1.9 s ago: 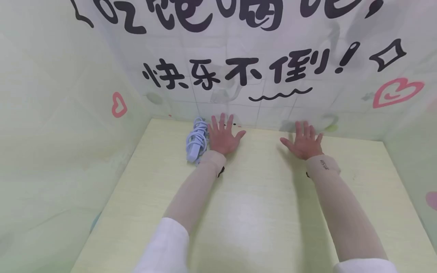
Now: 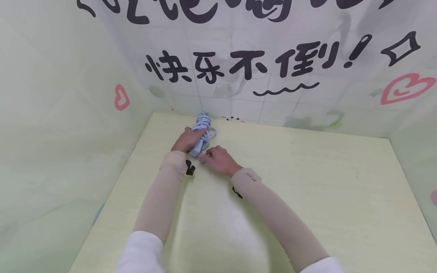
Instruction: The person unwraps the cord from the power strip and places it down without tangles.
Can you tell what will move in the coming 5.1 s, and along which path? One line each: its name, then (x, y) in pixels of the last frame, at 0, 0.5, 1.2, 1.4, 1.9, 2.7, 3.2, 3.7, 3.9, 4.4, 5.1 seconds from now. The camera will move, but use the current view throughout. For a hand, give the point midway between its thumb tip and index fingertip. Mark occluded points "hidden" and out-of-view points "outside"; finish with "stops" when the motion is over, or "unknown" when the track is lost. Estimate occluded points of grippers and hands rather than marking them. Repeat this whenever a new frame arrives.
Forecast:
white power strip with cord: (200, 137) (205, 135) (223, 134) (231, 133) (249, 136) (260, 152) (267, 158) (269, 154) (269, 156) (272, 159) (267, 160)
left hand: (192, 130) (200, 135) (218, 131) (225, 131) (240, 136) (230, 139) (238, 152) (236, 146) (239, 150) (241, 150) (244, 155)
right hand: (197, 155) (202, 151) (223, 147) (232, 147) (251, 151) (269, 159) (276, 162) (277, 158) (278, 160) (279, 163) (280, 159)

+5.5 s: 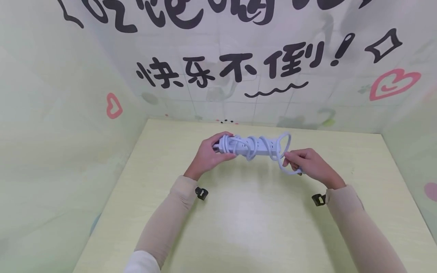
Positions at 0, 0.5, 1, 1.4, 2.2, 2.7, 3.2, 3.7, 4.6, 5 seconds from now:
white power strip with cord: (251, 146) (248, 146) (256, 155) (250, 147) (245, 143) (246, 144) (246, 144) (242, 142) (238, 137) (235, 137)
left hand: (229, 146) (227, 147) (233, 153) (227, 147) (222, 145) (223, 146) (223, 145) (220, 144) (215, 141) (212, 140)
right hand: (280, 160) (276, 184) (299, 120) (313, 135) (333, 156) (331, 162) (268, 154) (249, 162) (265, 162) (265, 166)

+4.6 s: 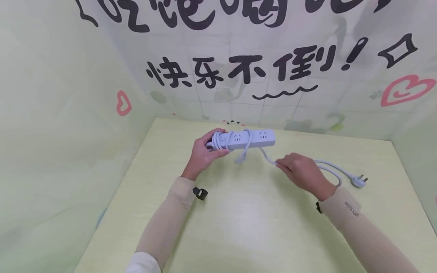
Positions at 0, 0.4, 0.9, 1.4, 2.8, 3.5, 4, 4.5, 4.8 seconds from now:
white power strip with cord: (245, 139) (242, 138) (242, 145) (245, 151) (256, 145) (248, 140) (255, 152) (250, 140) (251, 139)
left hand: (221, 141) (219, 141) (218, 146) (220, 148) (229, 144) (223, 141) (230, 150) (225, 141) (226, 141)
right hand: (271, 165) (272, 169) (312, 118) (320, 132) (257, 153) (263, 166) (297, 123) (273, 178) (269, 184)

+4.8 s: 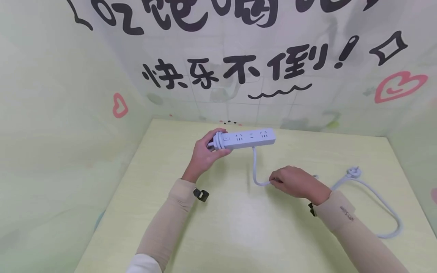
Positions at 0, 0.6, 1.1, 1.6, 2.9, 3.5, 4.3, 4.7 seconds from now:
white power strip with cord: (247, 138) (249, 140) (254, 146) (262, 144) (249, 152) (252, 139) (250, 167) (228, 142)
left hand: (222, 141) (224, 143) (226, 146) (223, 149) (221, 148) (218, 137) (221, 155) (198, 138)
right hand: (266, 183) (249, 157) (253, 152) (263, 144) (265, 136) (264, 158) (285, 112) (286, 136)

